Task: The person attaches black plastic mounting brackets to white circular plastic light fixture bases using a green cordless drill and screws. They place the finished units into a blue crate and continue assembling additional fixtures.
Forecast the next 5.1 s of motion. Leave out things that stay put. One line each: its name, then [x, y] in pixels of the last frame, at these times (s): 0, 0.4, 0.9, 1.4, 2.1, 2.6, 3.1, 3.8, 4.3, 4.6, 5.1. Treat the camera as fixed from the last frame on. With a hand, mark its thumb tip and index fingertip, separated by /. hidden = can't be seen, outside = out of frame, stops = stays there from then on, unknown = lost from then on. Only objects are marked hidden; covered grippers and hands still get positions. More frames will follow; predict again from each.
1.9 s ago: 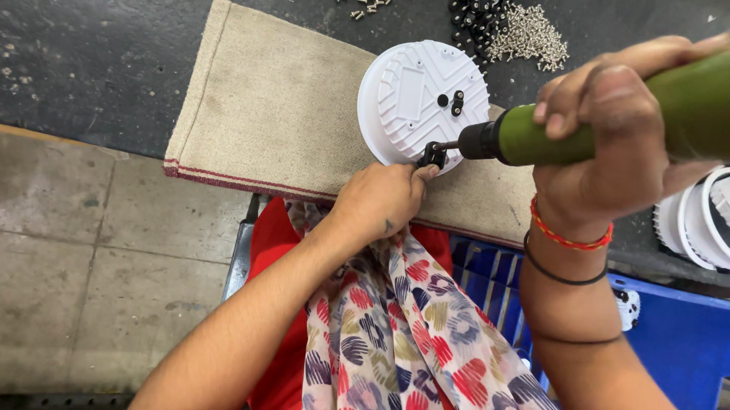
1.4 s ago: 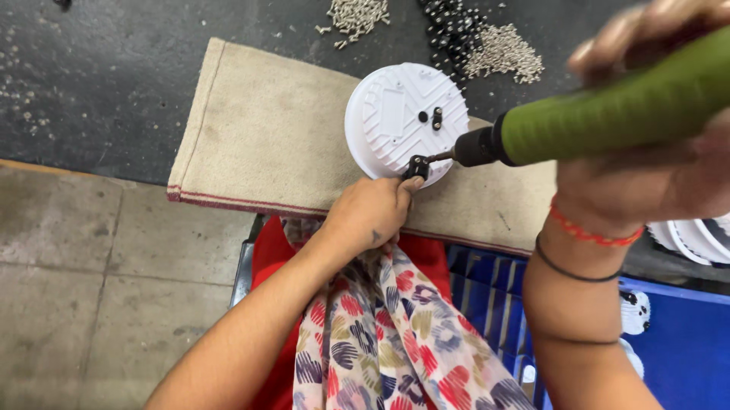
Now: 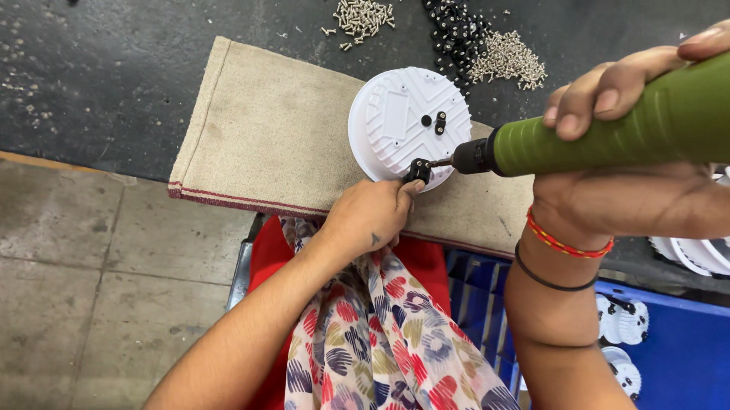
green electric screwdriver: [593, 137] [574, 141] [586, 142] [570, 142] [539, 132] [552, 113] outside outside outside outside outside
white round fixture base: [409, 128] [409, 129] [411, 129] [412, 127] [411, 121] [411, 120] [429, 153] [462, 151] [449, 132] [440, 126] [432, 133]
black mounting bracket: [417, 172] [420, 171] [422, 169] [423, 168] [424, 167] [423, 166] [415, 186] [439, 98] [439, 76] stops
left hand: [418, 182]/[402, 223] [418, 182]/[400, 222] [419, 181]/[402, 222] [420, 180]/[402, 223] [419, 175]/[399, 211] [417, 175]/[401, 210] [439, 204]/[374, 213] [475, 130]/[447, 80] outside outside outside
right hand: outside/[664, 85] outside/[630, 77] outside/[680, 64] outside/[658, 73] outside/[635, 81] [722, 126]/[621, 78] outside [511, 142]/[510, 119] [507, 140]/[514, 123] [497, 135]/[502, 122] [488, 139]/[492, 128]

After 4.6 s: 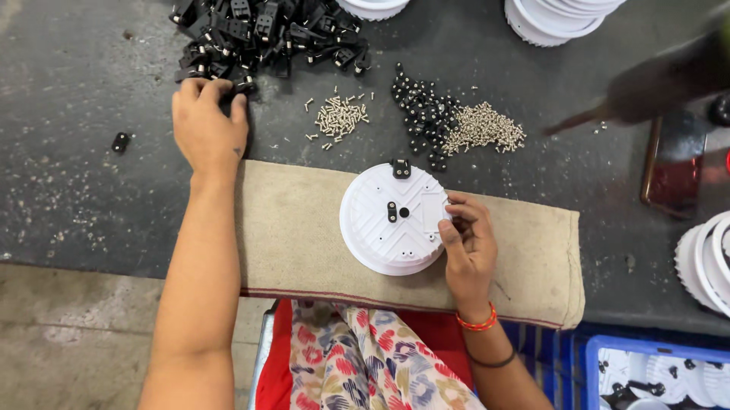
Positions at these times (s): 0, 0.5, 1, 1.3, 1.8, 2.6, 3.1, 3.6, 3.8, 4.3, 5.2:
black mounting bracket: [234, 89] [210, 90] [385, 259] [395, 295] [391, 313] [393, 266] [390, 266] [392, 261] stops
left hand: [244, 96]/[230, 84] [215, 84]/[210, 87] [355, 249]/[365, 257] [379, 288]/[394, 285] [396, 325]/[396, 314] [393, 277]/[367, 277] [391, 276]/[389, 299] [393, 273]/[394, 299] [393, 270]/[393, 299] [394, 268]/[392, 295] [391, 269]/[390, 293]
right hand: [445, 223]/[449, 210] [437, 228]/[441, 217] [425, 283]/[420, 245] [389, 316]/[390, 282] [383, 338]/[394, 299] [389, 292]/[400, 298] [460, 273]/[450, 269] [496, 155]/[494, 152] [496, 160]/[494, 155] [412, 255]/[407, 246] [412, 271]/[393, 253]

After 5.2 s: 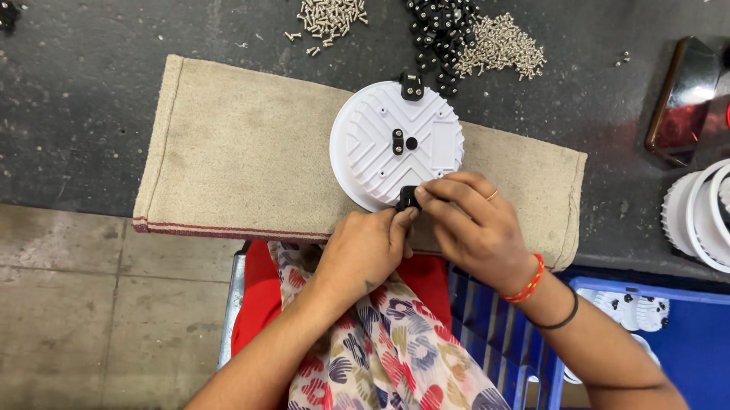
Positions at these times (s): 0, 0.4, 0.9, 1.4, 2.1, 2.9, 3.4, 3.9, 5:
green electric screwdriver: [655, 18] [655, 18] [655, 18] [655, 18] [655, 18] [655, 18] [600, 190] [584, 192] [578, 185]
left hand: [411, 210]/[405, 237] [412, 210]/[405, 245] [412, 211]/[400, 245] [409, 211]/[398, 239] [407, 213]/[395, 236] [409, 216]/[398, 247] [403, 219]/[411, 220] [406, 216]/[402, 227] [408, 213]/[393, 236]
right hand: [437, 213]/[421, 192] [506, 103]/[497, 89] [484, 74]/[488, 68] [416, 193]/[418, 181] [415, 196]/[410, 185] unknown

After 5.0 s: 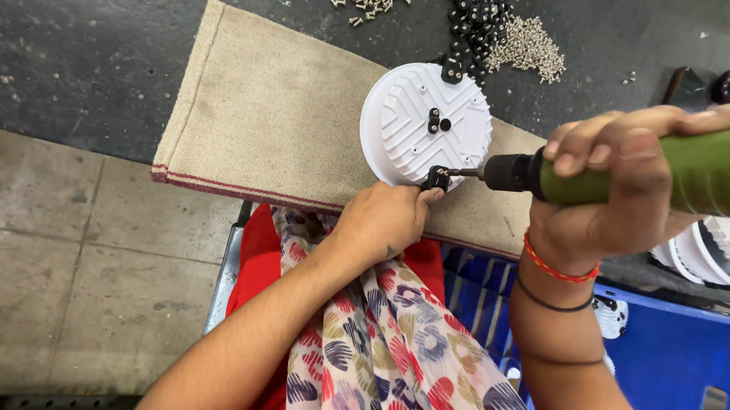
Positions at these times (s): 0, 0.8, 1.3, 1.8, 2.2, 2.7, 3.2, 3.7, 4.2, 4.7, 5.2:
green electric screwdriver: [610, 174] [606, 166] [637, 142] outside [652, 165] [613, 172] [609, 177] [606, 174] [604, 175] [623, 162] [612, 161]
left hand: [435, 193]/[413, 216] [434, 192]/[415, 212] [430, 194]/[417, 209] [429, 194]/[410, 228] [424, 198]/[416, 221] [430, 194]/[409, 227] [433, 191]/[408, 221] [433, 189]/[408, 224] [434, 191]/[408, 219] [432, 190]/[406, 231] [432, 189]/[407, 229]
right hand: [639, 139]/[678, 126] [585, 132]/[642, 122] outside outside outside/[725, 144] outside/[694, 139] outside/[680, 141] outside/[676, 148] outside/[672, 134] outside outside/[693, 130]

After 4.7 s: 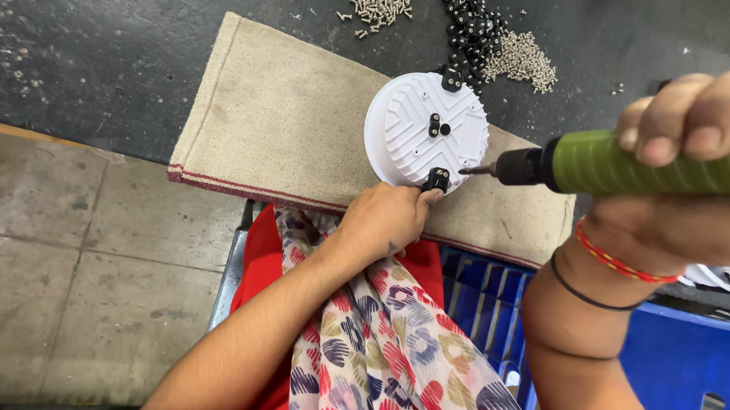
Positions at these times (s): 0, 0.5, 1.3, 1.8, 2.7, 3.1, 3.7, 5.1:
green electric screwdriver: [616, 163] [605, 162] [594, 163] [589, 161] [594, 161] [586, 161] [590, 160] [729, 81]
white round fixture base: [425, 133] [426, 133] [424, 131] [428, 131] [429, 135] [428, 134] [426, 131] [590, 229]
left hand: [435, 190]/[410, 230] [436, 189]/[411, 228] [434, 194]/[413, 212] [437, 192]/[414, 214] [438, 189]/[411, 231] [438, 189]/[412, 228] [434, 193]/[416, 208] [472, 247]/[474, 224]
right hand: outside/[712, 118] outside/[677, 129] outside/[640, 137] outside/[641, 130] outside/[661, 133] [727, 210]/[647, 135] outside/[634, 131] [524, 270]/[539, 254]

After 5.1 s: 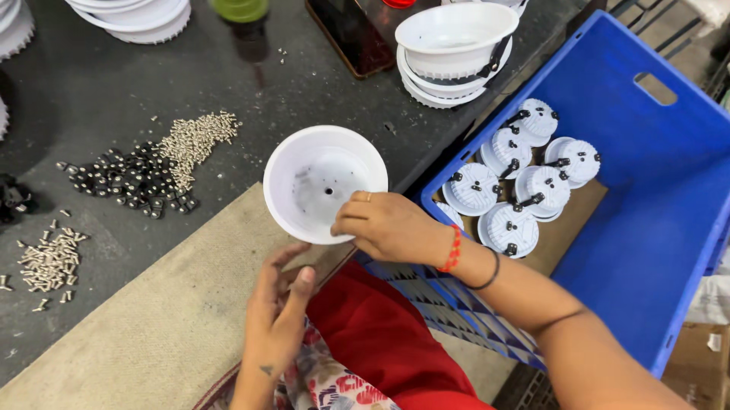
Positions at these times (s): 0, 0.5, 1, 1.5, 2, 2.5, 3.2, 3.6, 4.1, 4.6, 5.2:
white round fixture base: [325, 184] [326, 186] [383, 271] [453, 248] hidden hidden hidden [548, 297] stops
white round fixture base: [456, 40] [456, 46] [434, 243] [497, 230] [612, 219] [540, 270] [534, 282] stops
white round fixture base: [454, 71] [454, 71] [454, 71] [454, 71] [454, 71] [454, 71] [454, 71] [454, 71] [460, 44] [508, 28] [458, 51]
white round fixture base: [445, 91] [445, 91] [445, 91] [445, 91] [445, 91] [445, 91] [445, 91] [445, 91] [418, 90] [416, 89] [414, 103]
left hand: [308, 273]/[302, 250] [284, 202]/[266, 188] [356, 223]/[354, 212] [428, 205]/[432, 200] [537, 201]/[522, 189] [526, 206]/[513, 199] [520, 203]/[510, 199] [533, 198]/[528, 189] [405, 57]/[389, 59] [403, 87]/[391, 86] [417, 79]/[387, 72]
right hand: [352, 241]/[341, 224] [484, 49]/[488, 38] [499, 233]/[475, 212] [520, 247]/[502, 221] [604, 232]/[625, 216] [517, 267]/[547, 260] [507, 268]/[531, 277] [588, 161]/[577, 161] [491, 52]/[492, 51] [495, 85]/[516, 90] [475, 45]/[474, 42]

